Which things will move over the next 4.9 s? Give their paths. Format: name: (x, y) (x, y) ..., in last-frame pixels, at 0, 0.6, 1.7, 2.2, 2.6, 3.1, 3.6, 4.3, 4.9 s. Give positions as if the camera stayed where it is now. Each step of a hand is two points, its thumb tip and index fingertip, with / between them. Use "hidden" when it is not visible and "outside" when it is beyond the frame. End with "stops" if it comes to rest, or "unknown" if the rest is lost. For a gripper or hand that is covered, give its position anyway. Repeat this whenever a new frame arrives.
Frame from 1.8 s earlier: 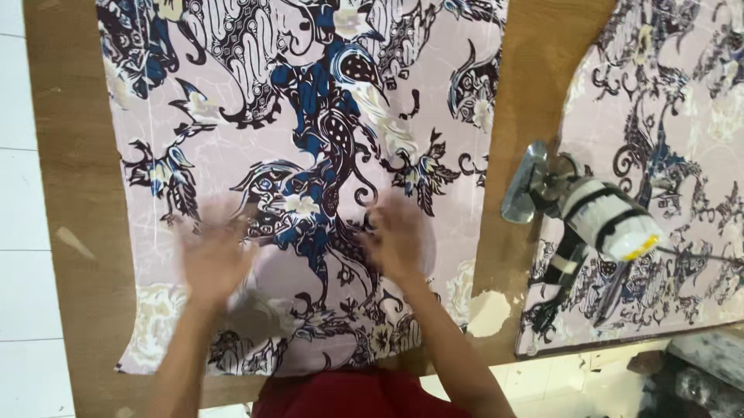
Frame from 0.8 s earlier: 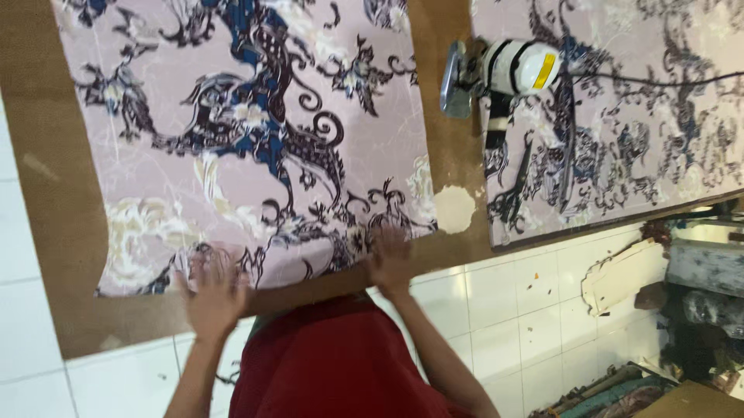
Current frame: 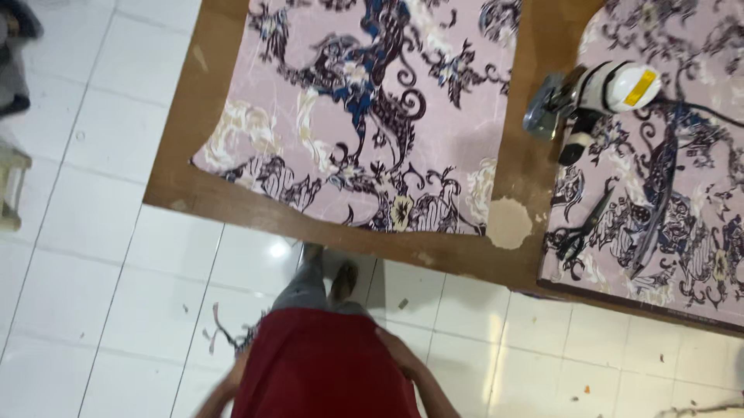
pink batik fabric panel: (370, 70) (370, 70) (370, 70) (343, 179) (343, 191) (345, 195) (343, 192) stops
left hand: (270, 316)/(280, 316) (320, 358)/(326, 351) (330, 342)/(338, 340) (292, 226)/(300, 217) (281, 217)/(286, 222) (284, 220)/(282, 220) (285, 223)/(283, 220) (291, 231)/(288, 228) (283, 223)/(294, 217)
right hand: (376, 324)/(368, 326) (285, 347)/(272, 327) (392, 264)/(393, 255) (386, 249)/(383, 235) (379, 253)/(380, 237) (376, 246)/(379, 238) (368, 248)/(376, 240) (370, 241)/(373, 236) (399, 245)/(399, 237)

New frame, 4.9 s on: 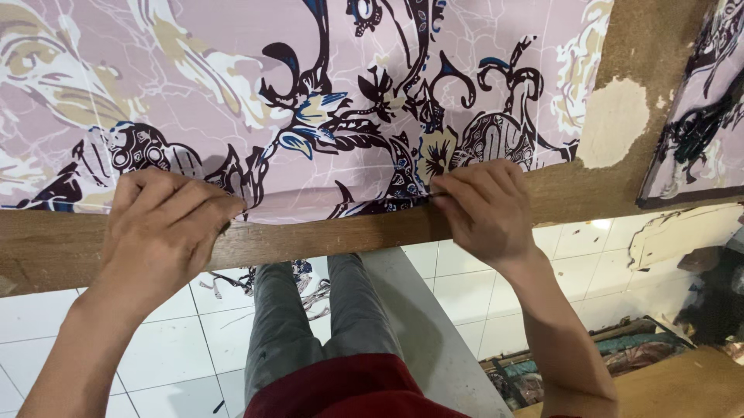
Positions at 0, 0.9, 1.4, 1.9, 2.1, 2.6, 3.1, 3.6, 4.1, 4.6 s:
left hand: (221, 217)/(238, 202) (228, 222)/(221, 202) (232, 198)/(208, 188) (225, 219)/(231, 194) (227, 213)/(223, 199) (230, 195)/(216, 186) (194, 220)/(214, 200) (207, 208)/(211, 205) (224, 199)/(214, 194) (218, 209)/(212, 194)
right hand: (439, 193)/(439, 183) (448, 194)/(432, 187) (426, 191)/(432, 183) (445, 192)/(432, 187) (444, 192)/(431, 185) (420, 190)/(429, 184) (446, 196)/(434, 188) (443, 193)/(428, 184) (438, 191)/(428, 185) (416, 190)/(423, 191)

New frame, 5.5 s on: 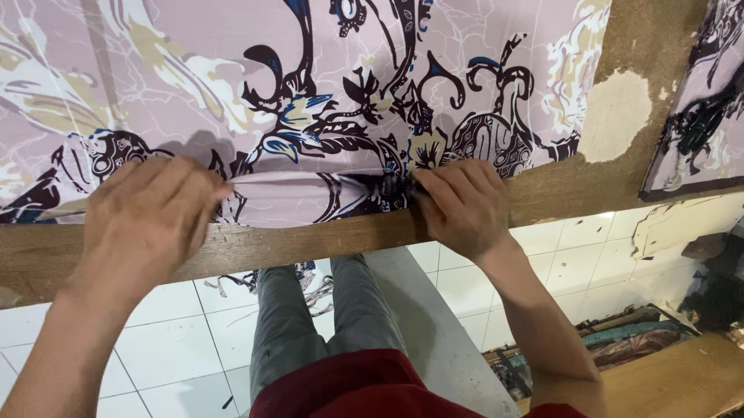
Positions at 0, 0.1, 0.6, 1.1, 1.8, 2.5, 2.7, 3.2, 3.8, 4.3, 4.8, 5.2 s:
pink batik fabric panel: (302, 104) (301, 103) (297, 100) (298, 102) (292, 93) (297, 97) (293, 99) (294, 99) (295, 97) (289, 90) (290, 92) (294, 99)
left hand: (217, 198)/(203, 192) (215, 213)/(215, 198) (214, 220)/(219, 207) (225, 204)/(199, 191) (211, 221)/(227, 201) (216, 206)/(205, 203) (217, 196)/(198, 196) (227, 214)/(222, 205) (225, 208)/(218, 197) (210, 222)/(231, 200) (215, 213)/(215, 206) (220, 200)/(198, 198)
right hand: (418, 193)/(419, 176) (438, 185)/(427, 175) (441, 185)/(429, 182) (418, 190)/(432, 181) (478, 174)/(463, 166) (435, 191)/(443, 176) (426, 177)/(438, 175) (435, 178)/(439, 180) (447, 173)/(438, 163) (474, 173)/(461, 162) (475, 173)/(460, 164) (420, 192)/(436, 176)

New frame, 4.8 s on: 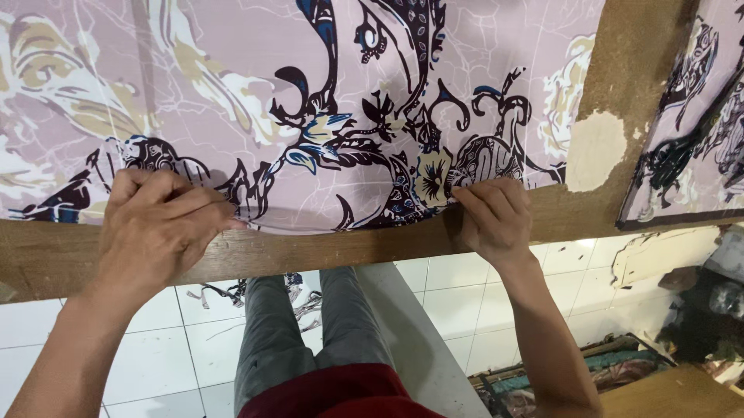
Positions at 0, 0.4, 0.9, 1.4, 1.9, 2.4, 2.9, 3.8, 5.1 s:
pink batik fabric panel: (305, 114) (307, 121) (304, 117) (299, 117) (300, 113) (294, 102) outside stops
left hand: (227, 222)/(228, 215) (233, 210)/(213, 206) (205, 233)/(220, 217) (215, 237)/(223, 221) (233, 224)/(223, 205) (222, 239)/(227, 216) outside (187, 123)/(101, 47) outside
right hand: (470, 197)/(457, 189) (419, 212)/(435, 198) (452, 205)/(445, 200) (448, 207)/(440, 201) (424, 187)/(434, 187) (437, 212)/(430, 208) outside (513, 116)/(566, 87) outside

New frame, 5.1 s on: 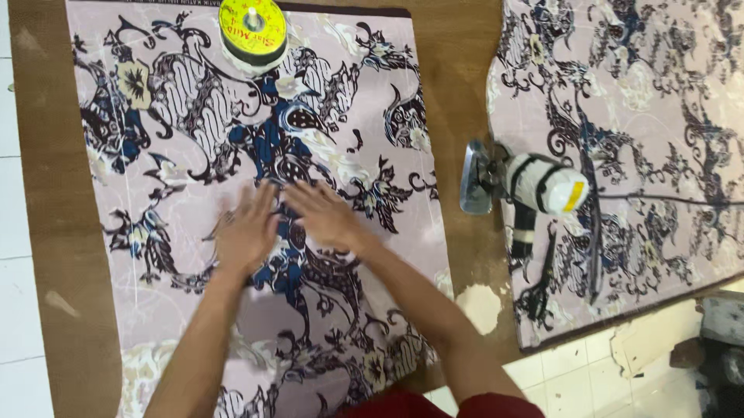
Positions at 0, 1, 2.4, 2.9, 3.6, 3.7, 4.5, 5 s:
pink batik fabric panel: (270, 209) (270, 209) (270, 209) (274, 182) stops
round yellow-topped fabric weight: (253, 31) (242, 43) (320, 277) stops
left hand: (270, 217)/(256, 187) (220, 204)/(203, 176) (263, 187)/(260, 158) (330, 198)/(336, 171) (334, 192)/(339, 166) (333, 192)/(339, 166) (332, 189)/(336, 162) (307, 178)/(304, 153)
right hand: (305, 214)/(300, 184) (242, 26)/(245, 22) (364, 185)/(360, 168) (414, 167)/(432, 155) (415, 155)/(423, 142) (415, 140)/(418, 131) (401, 82)/(410, 66) (380, 160)/(386, 140)

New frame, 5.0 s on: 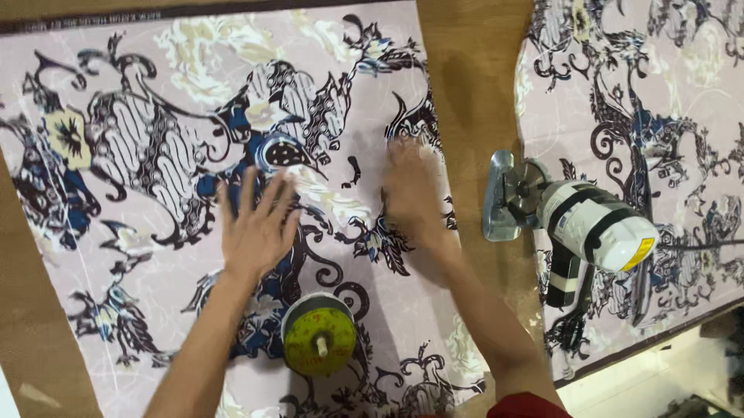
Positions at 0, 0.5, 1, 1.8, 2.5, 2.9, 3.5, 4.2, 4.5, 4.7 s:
left hand: (297, 212)/(291, 180) (174, 140)/(146, 100) (261, 159)/(261, 125) (312, 150)/(308, 113) (311, 143)/(305, 104) (317, 153)/(324, 126) (301, 193)/(302, 171) (308, 187)/(309, 162) (311, 185)/(318, 165) (313, 178)/(314, 159)
right hand: (384, 177)/(391, 150) (360, 108)/(355, 79) (363, 121)/(355, 95) (413, 68)/(427, 71) (411, 41)/(412, 22) (397, 49)/(403, 48) (336, 141)/(322, 111) (321, 36)/outside (296, 105)/(294, 86) (331, 17)/outside

